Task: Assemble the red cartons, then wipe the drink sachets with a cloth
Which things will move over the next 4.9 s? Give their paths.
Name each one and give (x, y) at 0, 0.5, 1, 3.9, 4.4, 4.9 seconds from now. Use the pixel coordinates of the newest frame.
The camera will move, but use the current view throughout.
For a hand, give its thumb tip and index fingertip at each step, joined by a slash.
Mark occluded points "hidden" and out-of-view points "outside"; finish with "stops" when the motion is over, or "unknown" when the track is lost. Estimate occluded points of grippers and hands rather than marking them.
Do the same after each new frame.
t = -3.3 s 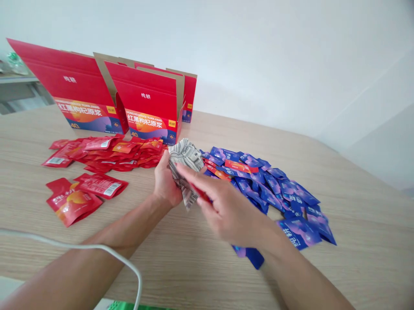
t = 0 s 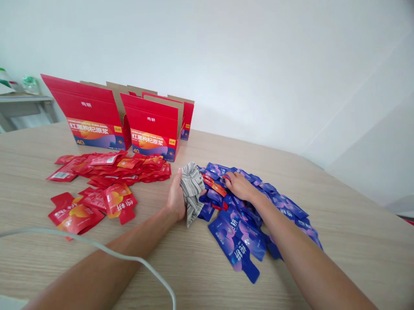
grey striped cloth: (192, 189) (200, 190) hidden (191, 207) (187, 186) (188, 185)
red drink sachet: (226, 177) (212, 168) (188, 194) (100, 195) stops
red drink sachet: (214, 185) (214, 185) (214, 185) (214, 185) (210, 181) (228, 171)
left hand: (182, 169)/(196, 168) (192, 175)/(203, 169) unknown
right hand: (227, 181)/(225, 177) (210, 172)/(219, 153) (176, 200)/(183, 174) (149, 160)/(145, 149) (206, 188)/(211, 183) (236, 171)/(231, 172)

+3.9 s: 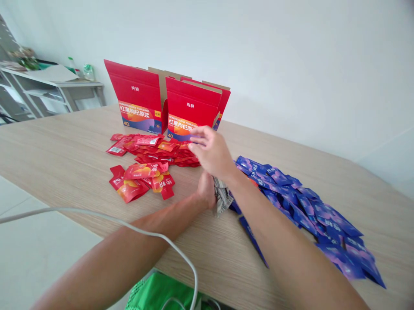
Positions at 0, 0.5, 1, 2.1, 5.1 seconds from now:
grey striped cloth: (223, 195) (221, 175) (222, 174) (225, 160) hidden
red drink sachet: (254, 182) (243, 173) (266, 166) hidden (146, 165)
right hand: (190, 144)/(187, 133) (236, 180)/(241, 176) (275, 168)/(266, 168) (216, 188)/(226, 163) (166, 158)/(166, 155)

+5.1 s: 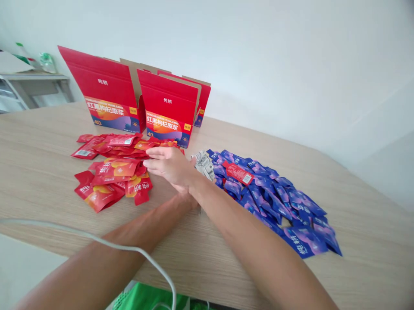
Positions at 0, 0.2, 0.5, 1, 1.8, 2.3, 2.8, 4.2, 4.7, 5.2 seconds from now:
grey striped cloth: hidden (204, 178) (206, 175) (206, 175) (203, 159) (208, 157) (205, 160) (195, 150) (197, 159) (199, 167)
red drink sachet: (239, 174) (237, 173) (234, 171) (233, 163) (208, 167) (211, 169) (202, 194) (208, 173) (119, 156) (96, 164)
right hand: (141, 160)/(141, 156) (199, 146)/(197, 138) (233, 178)/(235, 170) (240, 162)/(241, 151) (202, 178)/(207, 157) (205, 181)/(211, 152) (184, 202)/(201, 163) (205, 179)/(200, 157) (106, 148)/(122, 149) (177, 145)/(181, 140)

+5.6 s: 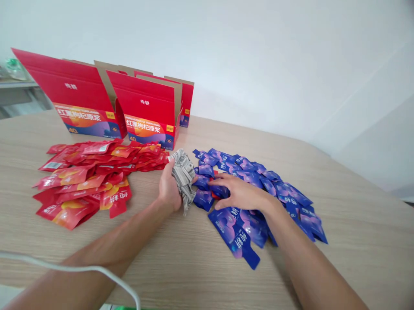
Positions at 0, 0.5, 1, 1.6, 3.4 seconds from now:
grey striped cloth: (183, 176) (185, 177) (180, 174) (182, 175) (187, 163)
red drink sachet: (217, 176) (220, 186) (220, 177) (220, 181) (190, 165)
right hand: (215, 204)/(209, 185) (216, 202)/(214, 179) (220, 183)/(218, 179) (220, 186)/(219, 183) (165, 196)/(182, 167)

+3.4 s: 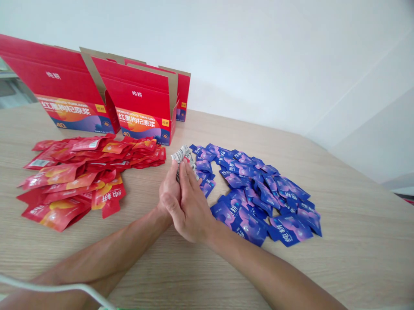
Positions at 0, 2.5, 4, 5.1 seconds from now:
grey striped cloth: (183, 159) hidden (168, 161) (188, 180)
red drink sachet: (186, 161) (82, 163) stops
pile of blue sachets: (259, 194) (259, 194) (266, 185) (286, 185)
right hand: (159, 195)/(178, 163) (146, 238)/(131, 225) (198, 175)/(200, 163) (265, 203)/(275, 189)

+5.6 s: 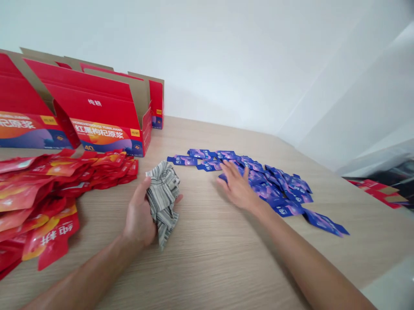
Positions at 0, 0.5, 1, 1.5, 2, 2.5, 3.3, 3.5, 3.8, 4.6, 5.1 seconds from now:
grey striped cloth: (163, 198) (164, 202) (164, 200) (168, 217) (167, 217) (165, 217) (163, 210) (164, 201) (166, 201) (167, 201) (164, 221)
blue drink sachet: (182, 160) (182, 157) (200, 150) (170, 185) (149, 216) (164, 190) (166, 180) (177, 148) (178, 160) (180, 166) (180, 166)
blue drink sachet: hidden hidden hidden (214, 158) (214, 158) (214, 158) (214, 158) (214, 158) (214, 158) (210, 155) (145, 198)
left hand: (151, 179)/(163, 172) (153, 180)/(167, 175) (153, 179)/(166, 174) (157, 182)/(174, 176) unknown
right hand: (219, 179)/(219, 165) (183, 160)/(183, 154) (205, 157)/(204, 151) (170, 185)/(180, 162) (138, 240)/(145, 189) (166, 191)/(165, 172) (179, 184)/(168, 158) (187, 163)/(174, 151) (175, 177)/(168, 168) (212, 152)/(212, 152) (149, 221)/(145, 188)

